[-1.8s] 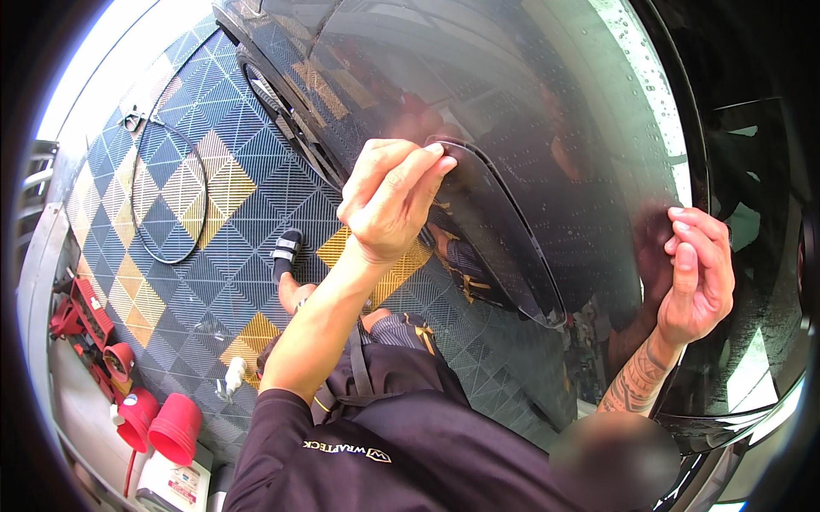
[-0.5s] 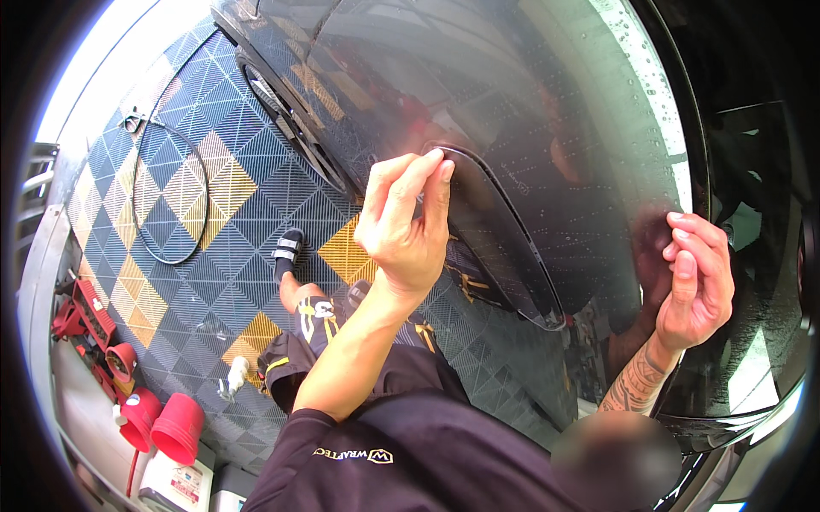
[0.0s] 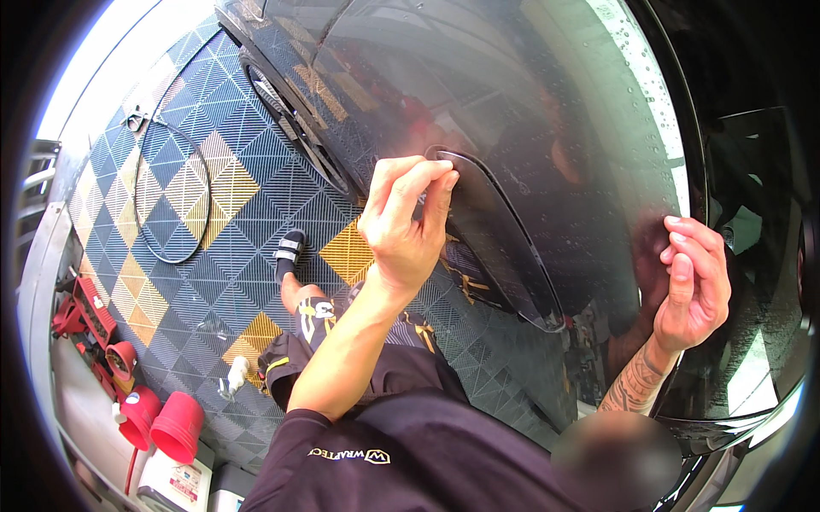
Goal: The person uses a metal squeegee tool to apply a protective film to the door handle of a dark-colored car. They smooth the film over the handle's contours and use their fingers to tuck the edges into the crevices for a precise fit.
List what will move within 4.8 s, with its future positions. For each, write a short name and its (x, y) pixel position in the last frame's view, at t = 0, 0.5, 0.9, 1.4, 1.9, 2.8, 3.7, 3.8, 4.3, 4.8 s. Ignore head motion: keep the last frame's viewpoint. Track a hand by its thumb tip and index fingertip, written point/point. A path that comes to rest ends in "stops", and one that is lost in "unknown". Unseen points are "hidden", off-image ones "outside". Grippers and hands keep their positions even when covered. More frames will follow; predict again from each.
metal tweezers: hidden hidden hidden hidden hidden hidden hidden hidden (246, 337) (429, 358)
left hand: (449, 172)/(440, 162) (249, 363)/(249, 360) (269, 365)/(266, 359) (276, 362)/(273, 362) (284, 368)/(277, 359) (212, 309)/(212, 311) (238, 301)/(237, 299) (241, 307)/(241, 305) (248, 341)/(250, 331) (440, 367)/(463, 357)
right hand: (680, 250)/(675, 234) (696, 244)/(687, 221) (687, 228)/(676, 208) (675, 221)/(664, 204) (670, 217)/(663, 204) (674, 240)/(666, 222) (496, 411)/(497, 404) (485, 413)/(485, 406) (490, 406)/(490, 397) (419, 355)/(416, 346)

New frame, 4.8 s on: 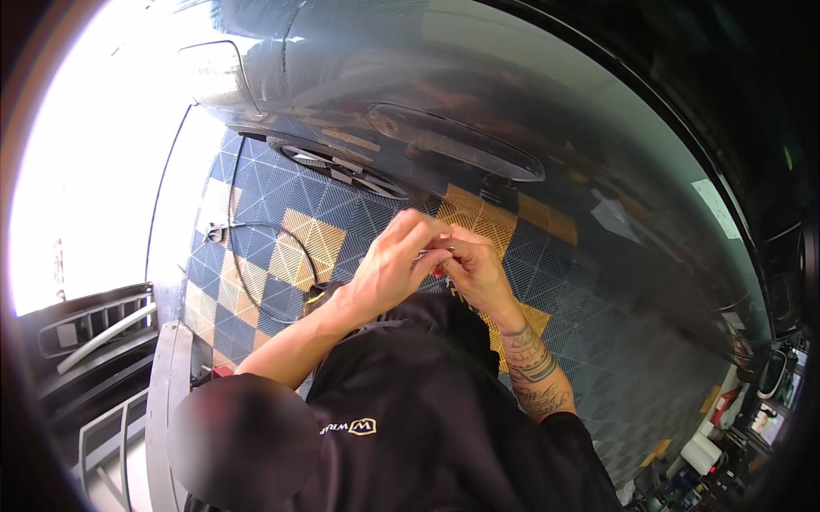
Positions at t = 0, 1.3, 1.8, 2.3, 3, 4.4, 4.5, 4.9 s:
metal tweezers: (433, 250) (352, 144) (352, 142) (347, 138) (352, 140) stops
left hand: (441, 250)/(447, 233) (377, 130)/(358, 125) (377, 128)/(359, 124) (373, 123)/(361, 122) (375, 125)/(363, 122) stops
right hand: (433, 254)/(426, 247) (492, 49)/(478, 32) (488, 51)/(475, 35) (483, 51)/(472, 36) stops

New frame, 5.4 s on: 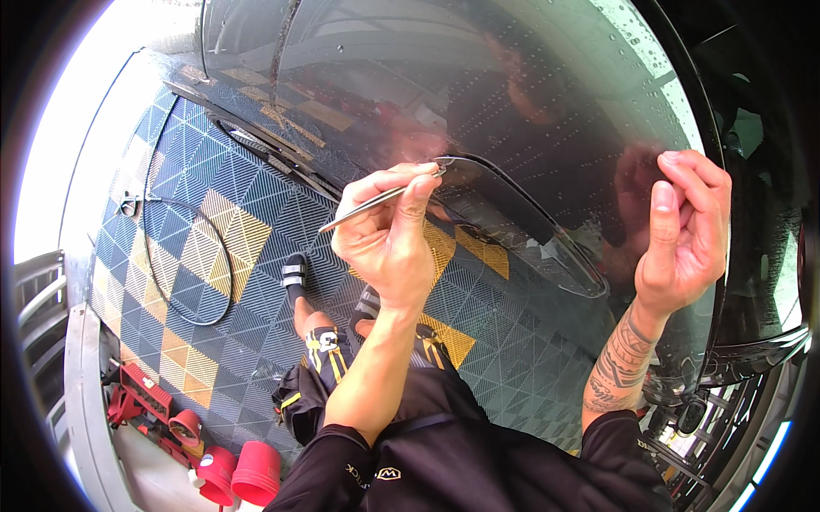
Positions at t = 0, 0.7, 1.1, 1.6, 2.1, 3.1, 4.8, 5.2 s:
metal tweezers: (378, 200) (263, 256) (381, 174) (357, 168) (364, 170) (362, 167) (378, 185) (394, 188)
left hand: (425, 181)/(405, 172) (299, 256)/(289, 232) (424, 185)/(408, 159) (397, 173)/(375, 151) (401, 174)/(379, 153) (404, 165)/(383, 150) (428, 184)/(406, 171) (439, 189)/(423, 168)
right hand: (657, 179)/(666, 158) (566, 220)/(578, 205) (712, 251)/(724, 235) (700, 228)/(715, 218) (699, 227)/(713, 215) (698, 223)/(709, 212) (481, 208)/(486, 194) (517, 215)/(524, 200)

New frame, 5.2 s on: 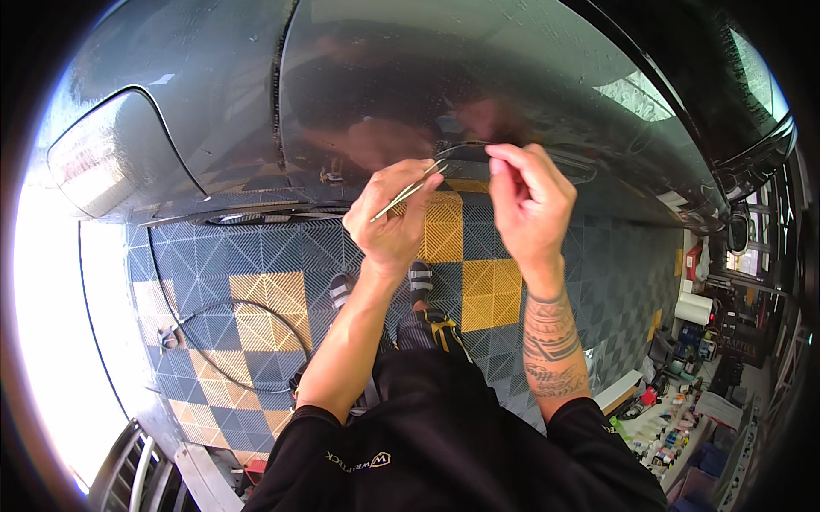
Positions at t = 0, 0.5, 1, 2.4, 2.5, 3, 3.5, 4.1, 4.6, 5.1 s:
metal tweezers: (407, 192) (396, 187) (398, 194) (401, 193) (405, 190) (406, 188) (400, 184) (244, 271) (235, 334) hidden
left hand: (436, 174)/(419, 169) (422, 177)/(400, 170) (418, 179)/(401, 176) (423, 177)/(399, 170) (427, 175)/(402, 168) (428, 171)/(411, 166) (429, 170)/(410, 164) (282, 277)/(277, 265) (243, 328)/(243, 327) (267, 297)/(266, 269)
right hand: (496, 162)/(495, 150) (516, 235)/(514, 228) (515, 260)/(515, 254) (530, 268)/(527, 262) (532, 269)/(529, 262) (529, 269)/(526, 263) (452, 152)/(460, 163) (461, 149)/(469, 153) (460, 144)/(459, 157) (452, 160)/(451, 168)

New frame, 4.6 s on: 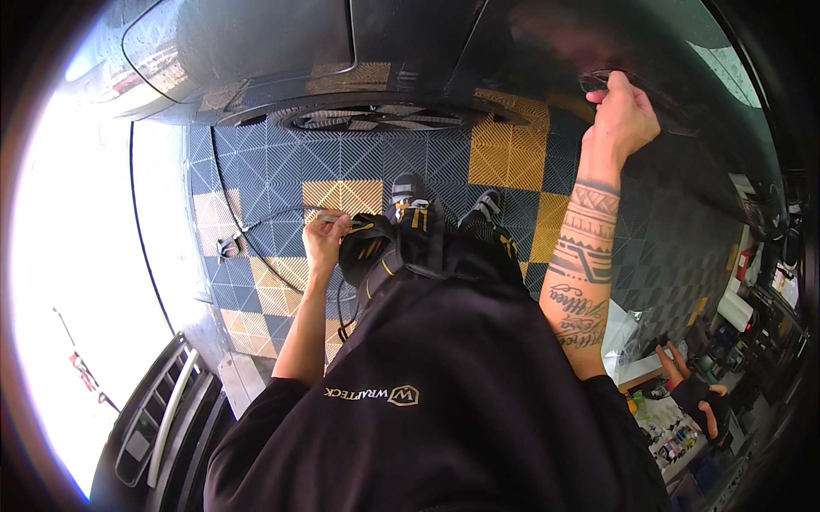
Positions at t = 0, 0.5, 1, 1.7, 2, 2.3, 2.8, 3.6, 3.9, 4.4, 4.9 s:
left hand: (346, 216)/(345, 215) (399, 175)/(402, 148) (593, 89)/(599, 76) (600, 71)/(584, 67) (603, 74)/(586, 69) (605, 80)/(586, 71) (613, 81)/(594, 71) (613, 85)/(609, 80) (620, 87)/(616, 80) (625, 92)/(624, 86) (633, 99)/(632, 92)
right hand: (613, 72)/(610, 82) (605, 82)/(603, 88) (592, 86)/(593, 85) (620, 244)/(618, 236) (620, 245)/(618, 239) (618, 245)/(616, 240) (616, 251)/(615, 246) (618, 249)/(616, 243) (618, 249)/(616, 244) (607, 268)/(604, 267) (608, 276)/(607, 282)

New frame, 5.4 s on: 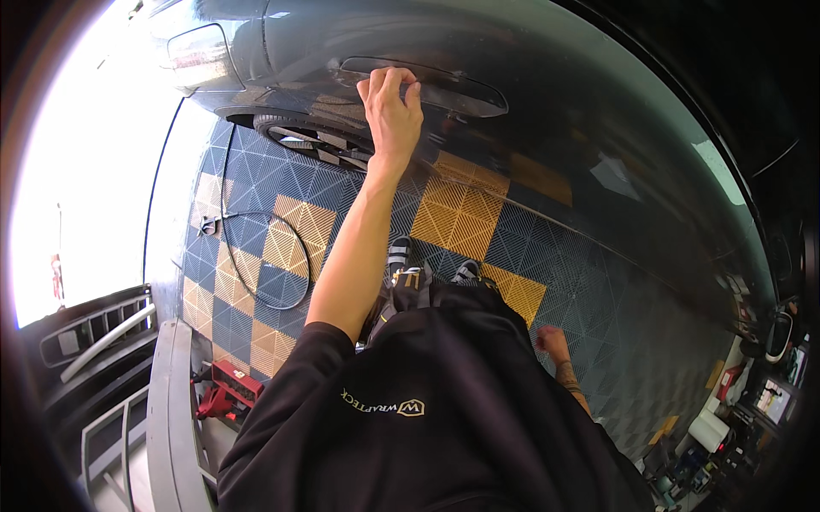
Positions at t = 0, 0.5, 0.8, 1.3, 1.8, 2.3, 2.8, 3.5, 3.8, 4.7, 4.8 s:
left hand: (419, 86)/(411, 76) (431, 88)/(423, 78) (435, 87)/(430, 82) (445, 86)/(442, 79) (454, 95)/(451, 89) (462, 95)/(461, 87) (472, 99)/(467, 93) (483, 103)/(480, 98) (490, 107)/(488, 104) (482, 107)/(486, 106) (480, 108)/(483, 106)
right hand: (539, 330)/(537, 335) (546, 327)/(542, 332) (535, 328)/(532, 337) (532, 331)/(530, 337) (536, 324)/(533, 331) (534, 326)/(531, 333) (530, 330)/(528, 338) (528, 332)/(527, 340) (525, 343)/(526, 347) stops

